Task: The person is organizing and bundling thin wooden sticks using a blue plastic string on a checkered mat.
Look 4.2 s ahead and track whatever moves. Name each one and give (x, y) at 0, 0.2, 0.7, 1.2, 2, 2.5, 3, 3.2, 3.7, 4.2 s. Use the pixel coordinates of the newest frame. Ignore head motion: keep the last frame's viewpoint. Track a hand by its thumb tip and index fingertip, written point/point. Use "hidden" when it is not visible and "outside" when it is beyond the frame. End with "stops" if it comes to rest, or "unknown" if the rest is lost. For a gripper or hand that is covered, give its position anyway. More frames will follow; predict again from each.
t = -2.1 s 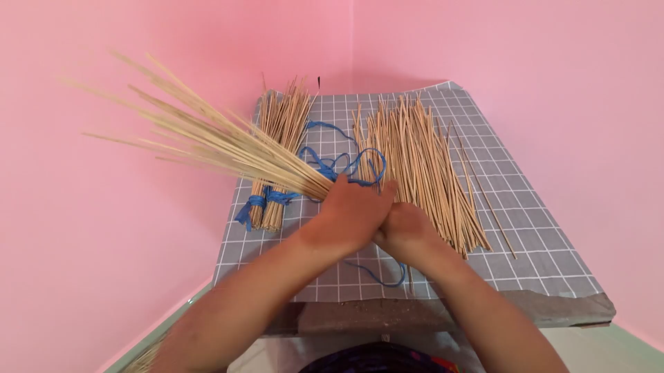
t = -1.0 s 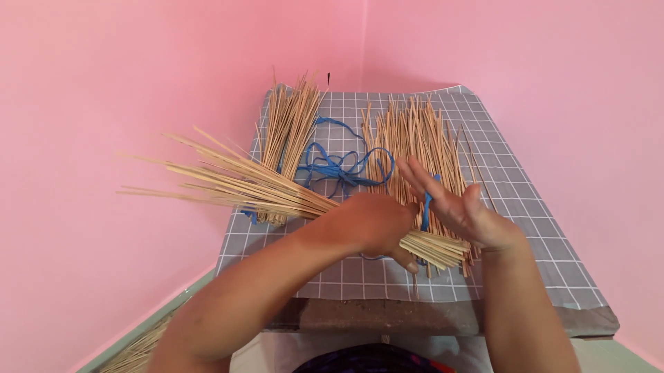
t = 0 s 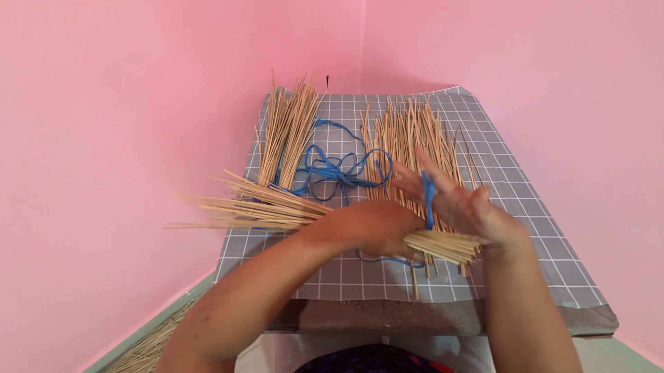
bundle of thin wooden sticks: (324, 219) (317, 213) (290, 185) (278, 189) (298, 191) (266, 177) (299, 188) (271, 190) (297, 206) (277, 194)
blue plastic string: (428, 210) (413, 179) (383, 168) (399, 194) (376, 185) (368, 187) (397, 205) (369, 177) (399, 233) (374, 175)
left hand: (415, 260)/(410, 240) (410, 224)/(404, 212) (364, 163)/(364, 161) (370, 200)/(365, 199) (362, 188)/(358, 186) (339, 175)/(343, 188) (378, 190)/(379, 194) (346, 160)/(348, 166) (378, 220)/(383, 217) (349, 165)/(355, 184)
right hand: (490, 182)/(416, 148) (469, 155)/(446, 133) (397, 199)/(383, 200) (428, 201)/(418, 195) (395, 190)/(385, 188) (396, 197)/(392, 195) (399, 197)/(393, 198) (389, 226)/(381, 233) (410, 196)/(403, 202) (388, 210)/(385, 218)

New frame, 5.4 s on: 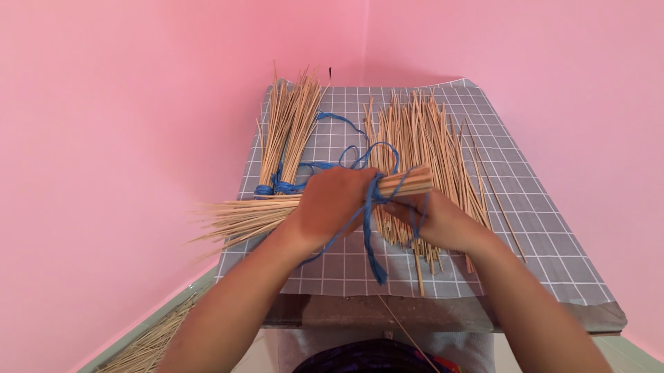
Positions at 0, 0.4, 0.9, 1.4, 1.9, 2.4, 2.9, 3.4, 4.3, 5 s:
bundle of thin wooden sticks: (311, 204) (298, 202) (295, 205) (291, 203) (294, 207) (298, 202) (275, 200) (281, 203) (267, 202) (266, 188)
blue plastic string: (373, 190) (370, 182) (367, 177) (366, 178) (377, 188) (394, 192) (369, 180) (379, 190) (359, 171) (358, 155)
left hand: (367, 198)/(371, 186) (363, 185)/(355, 179) (352, 184)/(350, 178) (352, 179)/(350, 184) (363, 178)/(358, 188) (373, 186)/(374, 186) (350, 176)/(345, 176) (357, 175)/(359, 183) (339, 169)/(339, 166) (330, 149)/(338, 157)
right hand: (399, 212)/(388, 212) (429, 362)/(432, 353) (421, 363)/(403, 337) unknown

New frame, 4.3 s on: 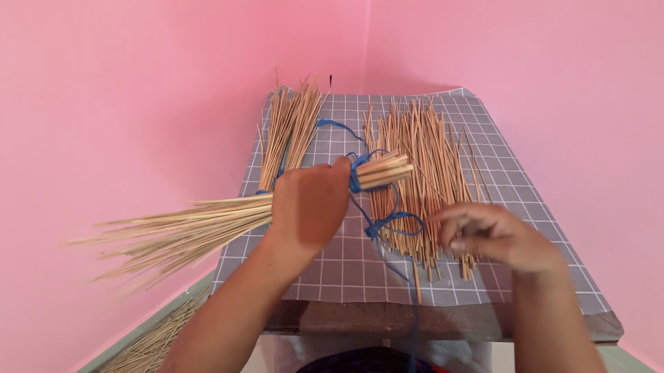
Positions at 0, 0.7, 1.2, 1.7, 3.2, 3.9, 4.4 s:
bundle of thin wooden sticks: (265, 208) (264, 195) (290, 206) (271, 209) (329, 217) (325, 222) (322, 223)
blue plastic string: (356, 178) (354, 163) (395, 227) (379, 218) (388, 205) (394, 211) (398, 197)
left hand: (336, 176)/(335, 173) (327, 157)/(334, 164) (370, 208)/(374, 210) (361, 206)/(357, 207) (380, 226)/(399, 194) (403, 189)/(409, 184) (406, 209)/(400, 193)
right hand: (454, 238)/(434, 215) (377, 201)/(370, 210) (406, 182)/(394, 179) (407, 263)/(404, 254) (419, 234)/(414, 230) (440, 228)/(441, 226) (437, 233)/(429, 224)

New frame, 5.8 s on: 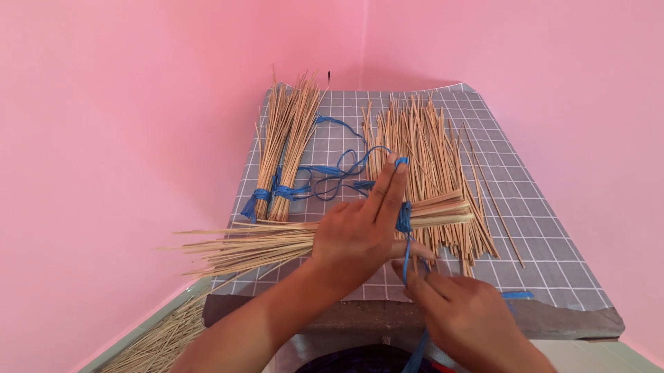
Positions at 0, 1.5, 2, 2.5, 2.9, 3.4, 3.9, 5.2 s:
bundle of thin wooden sticks: (327, 235) (325, 245) (336, 250) (318, 255) (328, 261) (316, 266) stops
blue plastic string: (404, 217) (417, 229) (437, 247) (424, 209) (415, 222) (392, 219) (397, 216) (406, 207)
left hand: (430, 242)/(397, 166) (406, 236)/(415, 176) (420, 262)/(441, 202) (404, 219)/(423, 163) (406, 228)/(399, 165) (397, 231)/(399, 213) (399, 229)/(399, 215) (404, 215)/(407, 208)
right hand: (421, 299)/(404, 267) (450, 272)/(437, 248) (457, 232)/(448, 232) (426, 239)/(418, 238) (420, 228)/(426, 236) (416, 194)/(407, 205) (407, 210)/(405, 202) (409, 206)/(406, 196)

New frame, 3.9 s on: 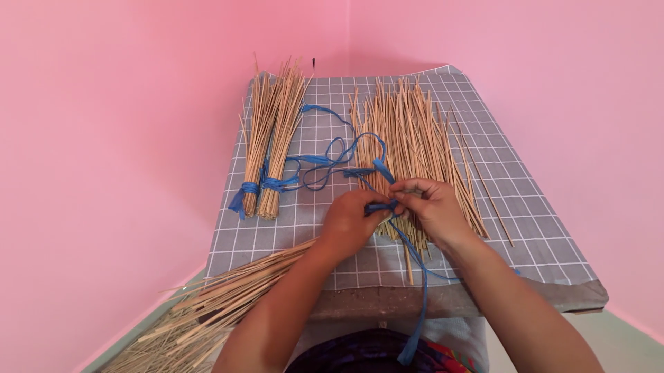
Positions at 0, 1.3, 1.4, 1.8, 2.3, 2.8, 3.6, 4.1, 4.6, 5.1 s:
blue plastic string: (386, 204) (395, 194) (395, 194) (387, 194) (393, 199) (392, 206) (389, 198) stops
left hand: (388, 217)/(388, 203) (393, 202)/(395, 195) (395, 203)/(392, 190) (394, 199)/(392, 188) (396, 199)/(399, 189) (385, 198)/(385, 199) (372, 188)/(374, 193) (361, 186)/(363, 172) (366, 177)/(359, 165) (374, 175)/(359, 162)
right hand: (396, 197)/(393, 189) (397, 193)/(395, 184) (397, 195)/(395, 185) (395, 199)/(391, 191) (400, 185)/(396, 185) (398, 201)/(391, 192) (410, 210)/(421, 221) (417, 216)/(432, 224) (408, 191)/(417, 205) (409, 204)/(395, 188)

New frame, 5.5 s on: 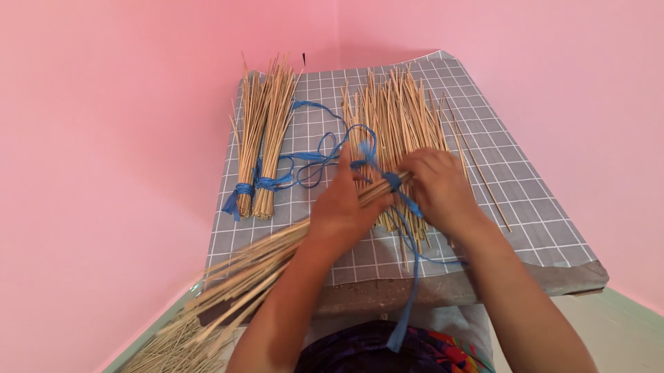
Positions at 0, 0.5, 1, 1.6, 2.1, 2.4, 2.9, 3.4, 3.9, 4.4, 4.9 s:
bundle of thin wooden sticks: (303, 234) (308, 213) (391, 77) (256, 89) (245, 146) (217, 150) stops
blue plastic string: (392, 180) (427, 177) (426, 176) (304, 170) (276, 169) (265, 174) (244, 184) stops
blue plastic string: (416, 265) (416, 265) (416, 265) (416, 265) (416, 265) (416, 265) (404, 269) (369, 245) (378, 234) stops
pile of loose wooden sticks: (399, 143) (399, 143) (399, 143) (399, 143) (399, 143) (399, 143) (399, 143) (399, 143) (404, 192) (415, 204) (406, 174)
left hand: (386, 200)/(348, 153) (363, 190)/(370, 182) (397, 198)/(380, 174) (315, 155)/(294, 134) (269, 172)/(254, 163) (294, 174)/(272, 148) (350, 213)/(350, 208) (351, 196)/(353, 196) (408, 315)/(385, 242) (400, 304)/(405, 298) (404, 296)/(399, 231)
right hand: (411, 181)/(399, 168) (415, 181)/(419, 163) (403, 184)/(417, 174) (395, 201)/(405, 152) (389, 211)/(387, 175) (399, 204)/(392, 189) (426, 282)/(399, 273) (402, 218)/(383, 211) (456, 197)/(482, 175) (476, 232)/(498, 198) (451, 197)/(461, 167)

